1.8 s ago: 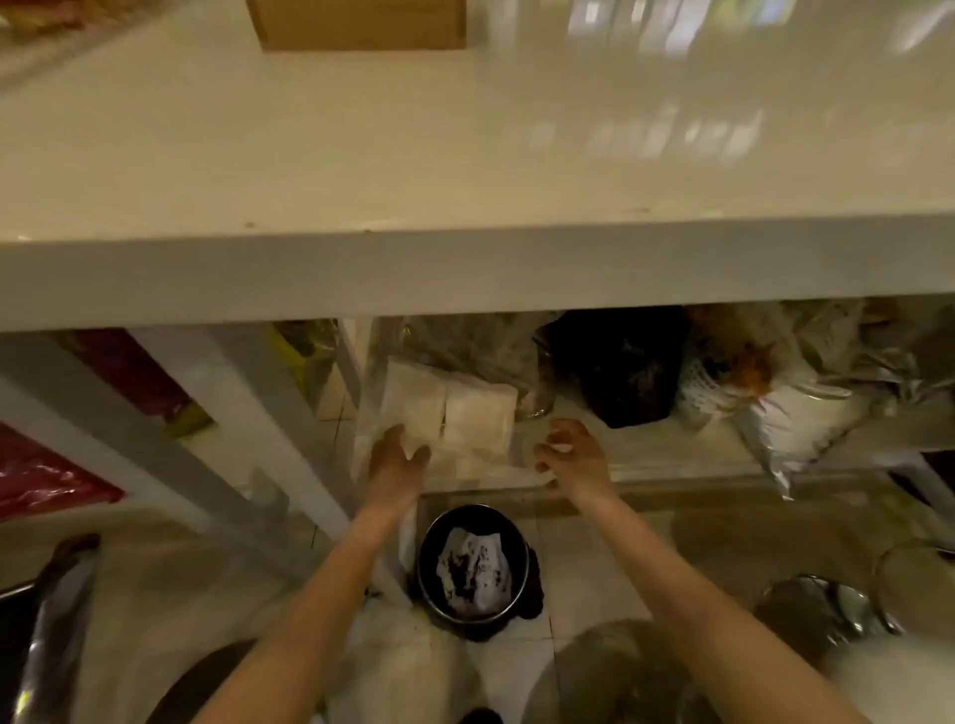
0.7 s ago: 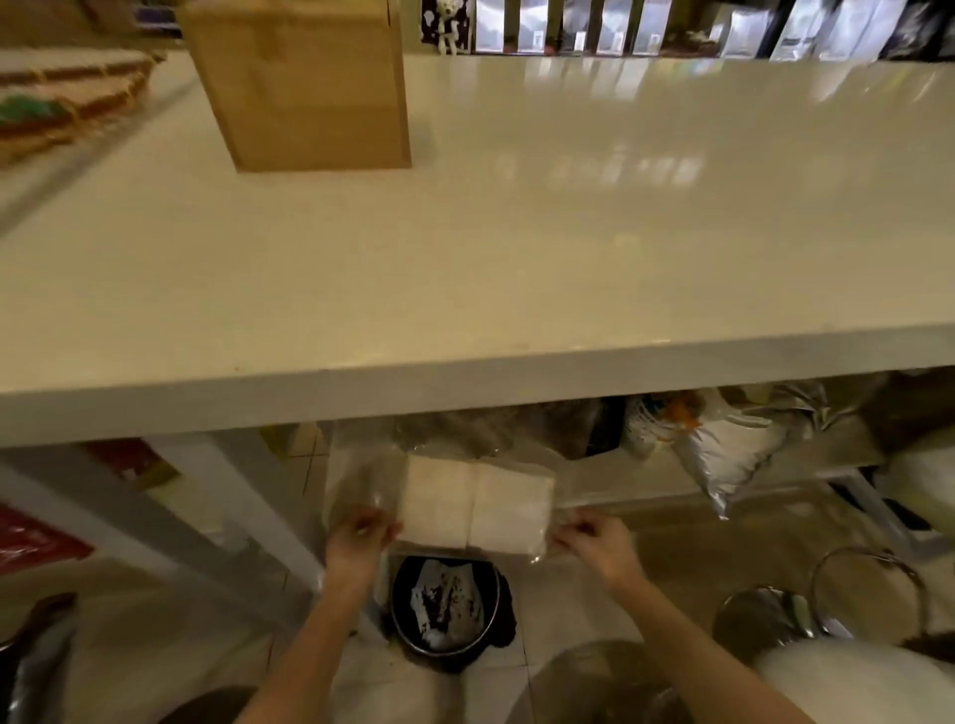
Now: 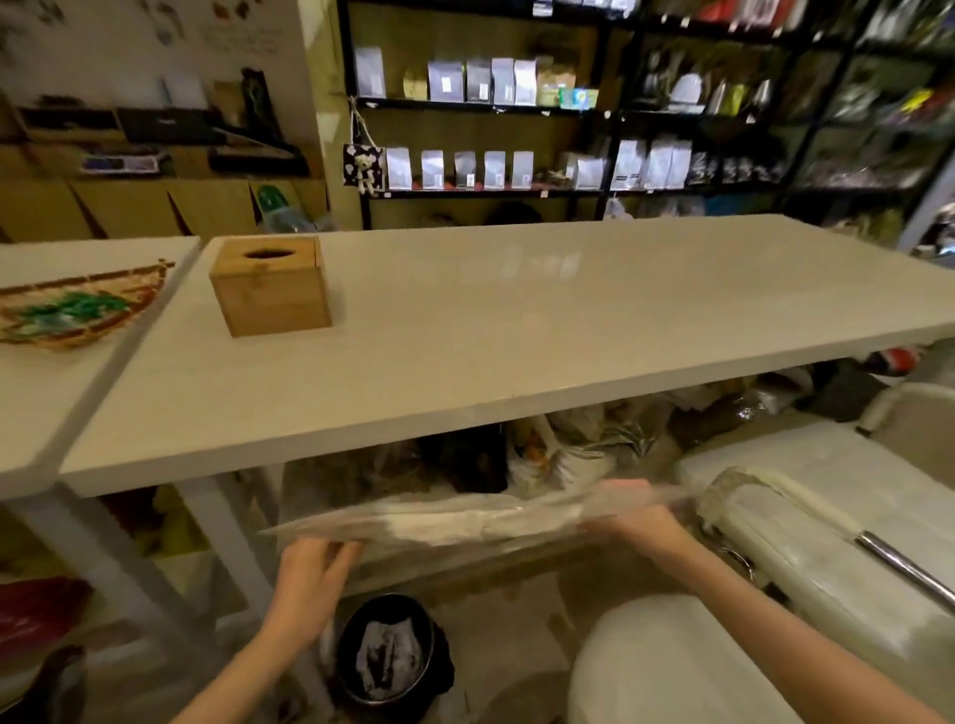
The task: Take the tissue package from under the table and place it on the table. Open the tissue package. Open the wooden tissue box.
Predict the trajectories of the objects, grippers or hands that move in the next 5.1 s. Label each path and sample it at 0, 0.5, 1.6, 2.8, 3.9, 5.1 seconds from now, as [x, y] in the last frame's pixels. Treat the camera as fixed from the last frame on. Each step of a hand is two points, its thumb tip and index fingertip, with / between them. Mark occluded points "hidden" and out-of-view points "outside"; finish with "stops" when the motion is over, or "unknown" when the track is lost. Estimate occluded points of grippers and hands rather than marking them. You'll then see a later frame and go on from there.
clear plastic package: [477, 515] [444, 247] [408, 296] [415, 313] stops
white tissue stack: [433, 525] [398, 309] [386, 309] stops
white tissue stack: [530, 518] [495, 314] [456, 306] [463, 319] stops
left hand: [360, 536]/[375, 534] [323, 310]/[333, 317] [337, 310]/[317, 326] [468, 281]/[470, 289] [325, 255]/[316, 206] [269, 264]/[217, 218]
right hand: [567, 515]/[580, 509] [551, 317]/[548, 324] [490, 300]/[501, 306] [515, 271]/[518, 269] [346, 253]/[339, 239] [284, 258]/[281, 241]

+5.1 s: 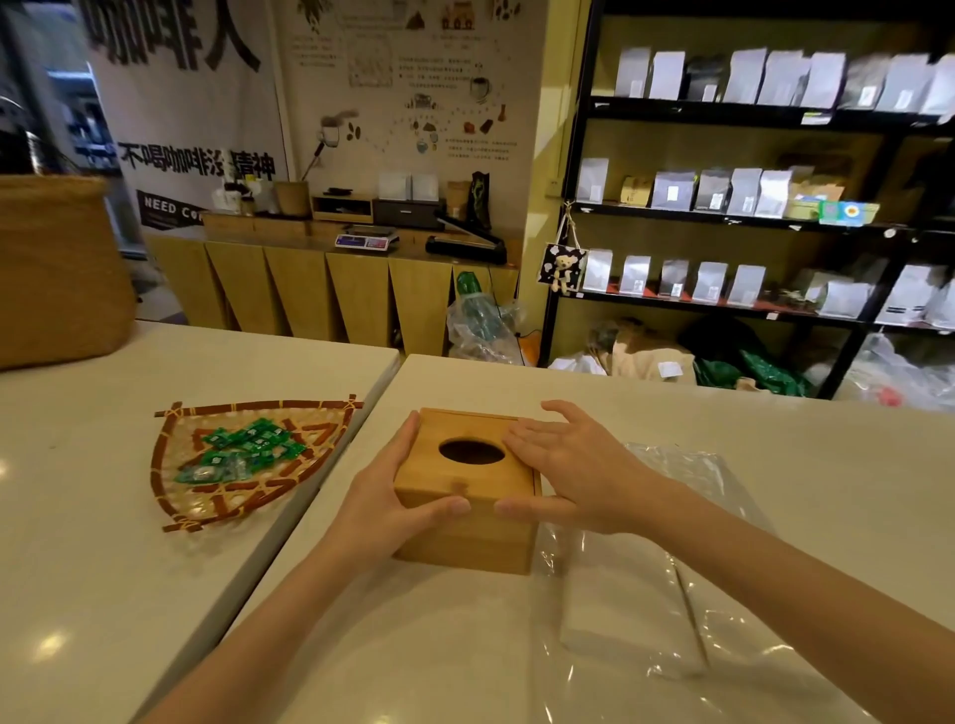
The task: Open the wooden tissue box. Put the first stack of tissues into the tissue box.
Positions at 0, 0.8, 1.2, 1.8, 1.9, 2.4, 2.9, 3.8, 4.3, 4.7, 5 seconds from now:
clear plastic package: [657, 597] [657, 597] [657, 597] [731, 651] [740, 650] [738, 617] [754, 628] [728, 611] [709, 625] [719, 633] [693, 613]
white tissue stack: [624, 600] [624, 600] [624, 600] [624, 600] [624, 600] [624, 600] [624, 600] [717, 633] outside outside outside
left hand: [472, 498]/[422, 399] [473, 494]/[424, 398] [477, 489]/[416, 381] [730, 687]/[723, 632] [761, 709]/[742, 654] outside/[823, 693] [859, 677]/[848, 651] [653, 526]/[645, 506] [688, 592]/[654, 515] [685, 579]/[661, 511] [724, 496]/[774, 555]
right hand: [496, 506]/[489, 437] [516, 327]/[489, 374] [554, 392]/[557, 400] [683, 570]/[667, 499] [687, 563]/[678, 498] [891, 667]/[844, 645] outside/[785, 698] outside/[702, 607] outside outside outside

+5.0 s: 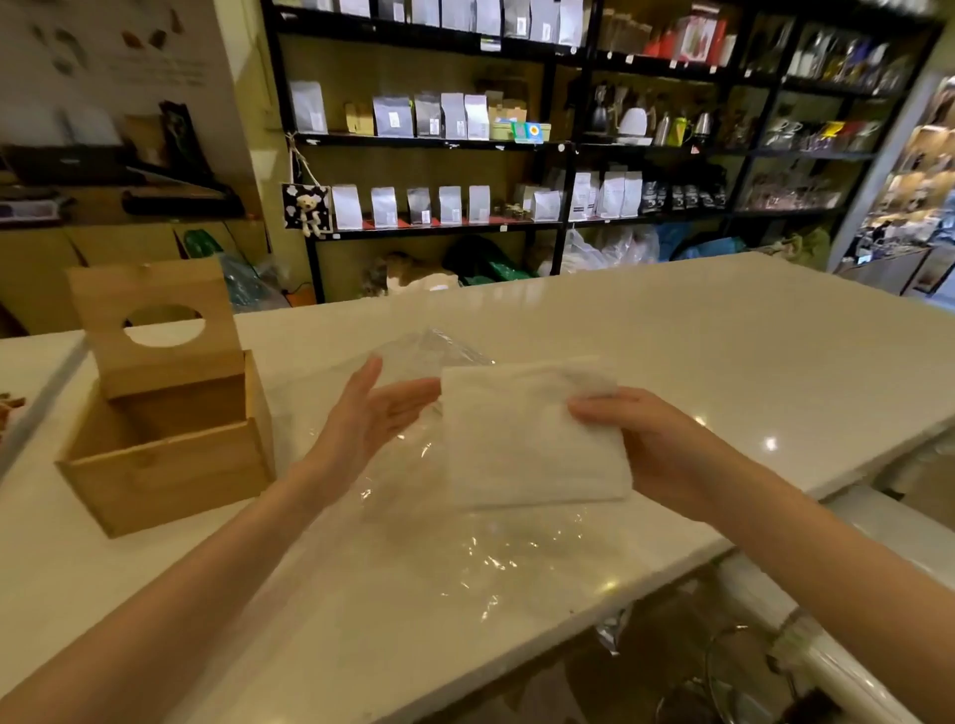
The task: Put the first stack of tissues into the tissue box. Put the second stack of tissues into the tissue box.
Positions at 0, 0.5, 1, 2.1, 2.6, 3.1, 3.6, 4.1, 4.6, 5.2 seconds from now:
clear plastic package: [433, 500] [433, 500] [433, 500] [433, 500] [433, 500] [433, 500] [433, 500] [433, 500] [433, 500] [460, 463]
white tissue stack: [534, 433] [296, 390] [156, 387] [186, 409] [190, 422] [195, 426] [192, 431] [203, 419] stops
left hand: [393, 350]/[449, 385] [238, 367]/[256, 371] [120, 349]/[111, 367] [137, 381]/[124, 398] [141, 407]/[125, 424] [140, 421]/[133, 422] [125, 444]/[133, 426] [169, 369]/[138, 362] [553, 479]/[564, 406] [523, 403]/[526, 367]
right hand: [566, 419]/[537, 408] [324, 353]/[302, 360] [211, 349]/[215, 359] [228, 366]/[237, 366] [234, 382]/[245, 387] [246, 384]/[242, 383] [255, 415]/[260, 406] [292, 325]/[279, 331] [580, 403]/[565, 387] [520, 457]/[512, 412]

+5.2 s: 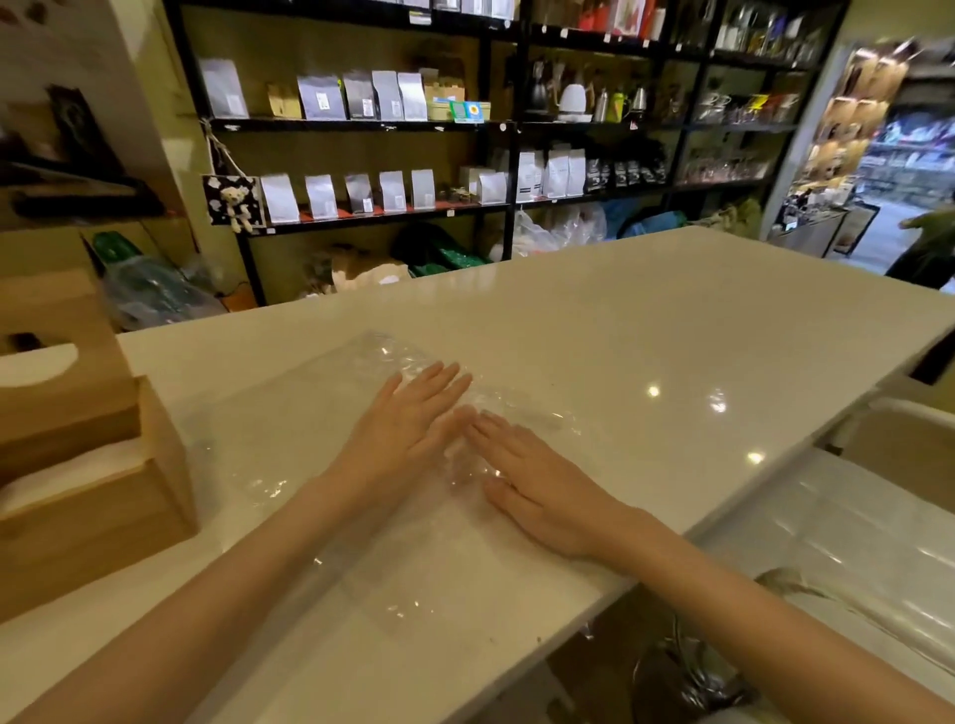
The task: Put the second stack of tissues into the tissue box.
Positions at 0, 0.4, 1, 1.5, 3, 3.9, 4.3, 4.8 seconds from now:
clear plastic package: [410, 478] [399, 476] [409, 489] [422, 482] [361, 437] stops
white tissue stack: [431, 412] [438, 410] [493, 466] [558, 562] [23, 422] [45, 446] [54, 458] [69, 473]
left hand: [470, 411]/[472, 367] [393, 395]/[404, 371] [403, 424]/[424, 387] [430, 428]/[431, 389] outside outside outside [12, 471]/outside
right hand: [471, 470]/[461, 419] [433, 451]/[422, 414] [507, 549]/[479, 469] [598, 609]/[548, 559] [98, 382]/[88, 392] [102, 392]/[121, 396] [99, 397]/[135, 404] [110, 416]/[137, 410]

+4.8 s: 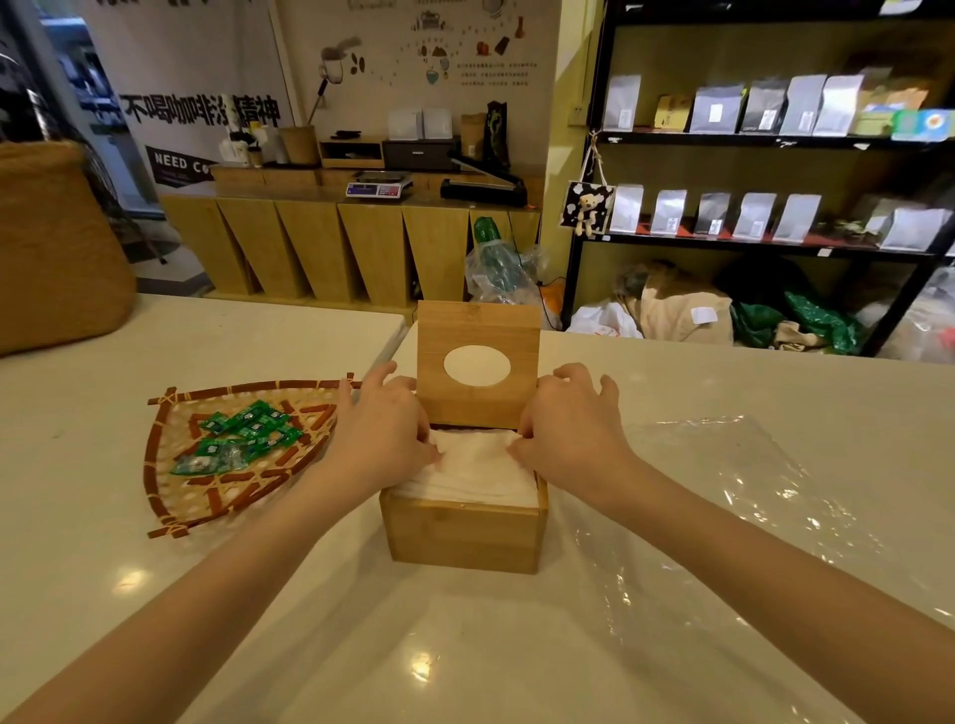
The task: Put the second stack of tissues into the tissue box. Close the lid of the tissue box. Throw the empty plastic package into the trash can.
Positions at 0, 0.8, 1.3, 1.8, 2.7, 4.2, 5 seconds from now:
clear plastic package: [709, 560] [709, 560] [709, 560] [709, 560] [709, 560] [740, 629] [802, 648]
wooden tissue box with hinged lid: [467, 493] [467, 493] [467, 493] [469, 464] [472, 496] [458, 477] [458, 477]
left hand: [440, 447]/[428, 447] [431, 489]/[439, 432] [408, 476]/[439, 442] [461, 377]/[464, 247] [441, 511]/[454, 433] [671, 596]/[620, 542] [705, 495]/[686, 434]
right hand: [509, 433]/[524, 432] [506, 498]/[526, 470] [533, 484]/[534, 475] [511, 365]/[533, 281] [501, 498]/[488, 471] [877, 583]/[893, 561] outside

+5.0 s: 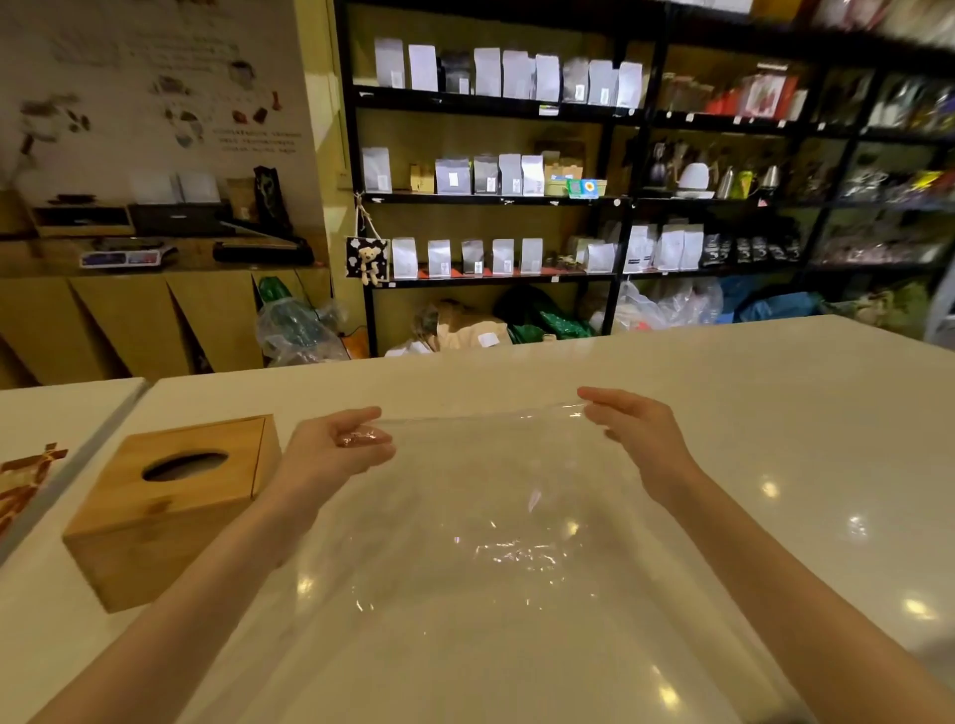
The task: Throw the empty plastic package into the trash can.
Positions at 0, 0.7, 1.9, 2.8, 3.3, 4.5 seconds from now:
clear plastic package: [485, 537] [480, 493] [439, 476] [469, 549] outside outside
left hand: [396, 447]/[385, 407] [413, 358]/[399, 306] [354, 385]/[366, 365] [379, 580]/[392, 579] outside outside
right hand: [586, 412]/[578, 388] [511, 376]/[504, 371] [513, 387]/[498, 374] [476, 396]/[450, 406] [451, 695]/outside outside

